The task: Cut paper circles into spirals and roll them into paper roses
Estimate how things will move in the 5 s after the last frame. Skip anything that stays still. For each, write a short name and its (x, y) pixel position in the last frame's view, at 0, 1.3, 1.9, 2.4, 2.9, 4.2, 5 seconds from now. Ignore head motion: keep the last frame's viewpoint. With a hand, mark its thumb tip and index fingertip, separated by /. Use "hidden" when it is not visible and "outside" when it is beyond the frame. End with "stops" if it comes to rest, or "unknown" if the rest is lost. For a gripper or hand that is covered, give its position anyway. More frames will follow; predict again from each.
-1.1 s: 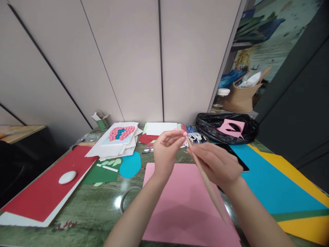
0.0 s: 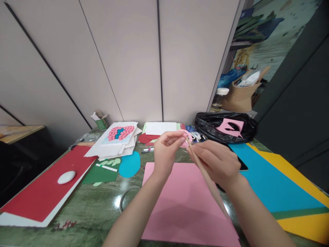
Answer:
pink paper spiral: (186, 138) (191, 141) (191, 141) (187, 137) (184, 136) (180, 130) (184, 132)
wooden stick: (207, 178) (216, 178) (226, 179) (220, 175) (209, 172) (209, 177) (212, 174)
right hand: (192, 151)/(196, 160) (189, 153)/(198, 160) (194, 150)/(201, 161) (190, 145)/(208, 164) (184, 148)/(195, 154) (192, 154)/(194, 155) (191, 151)/(199, 159)

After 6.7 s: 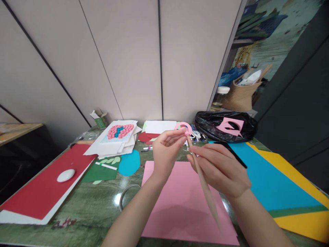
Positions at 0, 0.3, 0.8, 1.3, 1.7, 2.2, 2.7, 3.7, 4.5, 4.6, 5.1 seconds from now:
pink paper spiral: (185, 129) (187, 130) (184, 130) (179, 128) (178, 127) (181, 129) (178, 129) (183, 130) (179, 128) (180, 128) (183, 129)
wooden stick: (203, 180) (209, 182) (219, 184) (213, 170) (209, 174) (216, 175) (218, 171) (227, 179) (222, 177) (223, 178) (224, 183)
right hand: (190, 157)/(194, 162) (190, 158)/(199, 167) (194, 155)/(205, 170) (197, 154)/(189, 148) (193, 153)/(190, 153) (194, 147)/(195, 157) (195, 152)/(196, 156) (196, 147)/(201, 158) (197, 152)/(195, 154) (195, 152)/(196, 156) (194, 151)/(198, 160)

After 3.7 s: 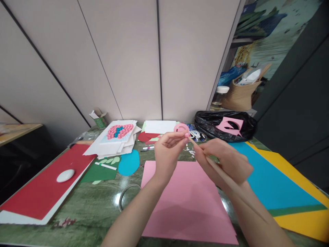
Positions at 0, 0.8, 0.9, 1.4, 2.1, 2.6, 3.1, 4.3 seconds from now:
wooden stick: (226, 178) (221, 176) (222, 178) (223, 182) (207, 179) (201, 179) (205, 184) (222, 182)
left hand: (189, 139)/(184, 134) (186, 137)/(180, 132) (186, 137)/(181, 132) (189, 139)/(184, 134) (184, 136)/(179, 131) (184, 136)/(179, 130) (188, 139)/(183, 133) (190, 140)/(184, 134)
right hand: (195, 147)/(200, 157) (196, 152)/(194, 153) (194, 152)/(195, 155) (194, 151)/(197, 159) (197, 154)/(189, 152) (194, 160)/(189, 159) (191, 157)/(194, 165) (194, 158)/(196, 157)

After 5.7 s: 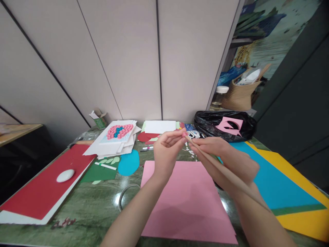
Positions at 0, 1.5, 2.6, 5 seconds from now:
pink paper spiral: (184, 134) (184, 134) (181, 131) (175, 131)
wooden stick: (226, 173) (220, 173) (220, 170) (216, 162)
left hand: (188, 138)/(183, 133) (187, 137)/(182, 133) (184, 136)/(180, 132) (174, 133)/(171, 129)

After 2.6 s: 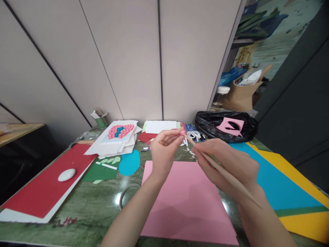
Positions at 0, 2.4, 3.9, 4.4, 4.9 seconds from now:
pink paper spiral: (182, 131) (176, 131) (199, 145) (192, 139) (186, 138)
wooden stick: (221, 170) (218, 162) stops
left hand: (185, 137)/(181, 132) (175, 133)/(172, 129) (193, 152)/(199, 137) (192, 145)/(186, 136) (185, 139)/(178, 129)

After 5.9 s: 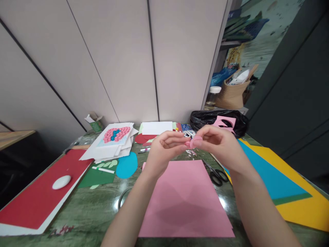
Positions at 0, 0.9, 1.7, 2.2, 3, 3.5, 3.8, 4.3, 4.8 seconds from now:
pink paper spiral: (194, 142) (187, 139) (191, 143) (190, 144) (187, 143) (193, 142) (191, 139) (187, 137) (185, 135)
left hand: (189, 147)/(183, 136) (186, 146)/(193, 139) (190, 150)/(183, 129) (189, 149)/(182, 135) (185, 147)/(182, 129) (191, 151)/(185, 136) (191, 149)/(186, 142) (186, 144)/(180, 140) (185, 141)/(180, 135)
right hand: (192, 143)/(194, 140) (197, 145)/(195, 142) (195, 144)/(195, 144) (189, 149)/(192, 146) (193, 143)/(192, 140) (193, 147)/(193, 146) (192, 144)/(192, 144) (188, 143)/(189, 141) (188, 140)/(187, 138)

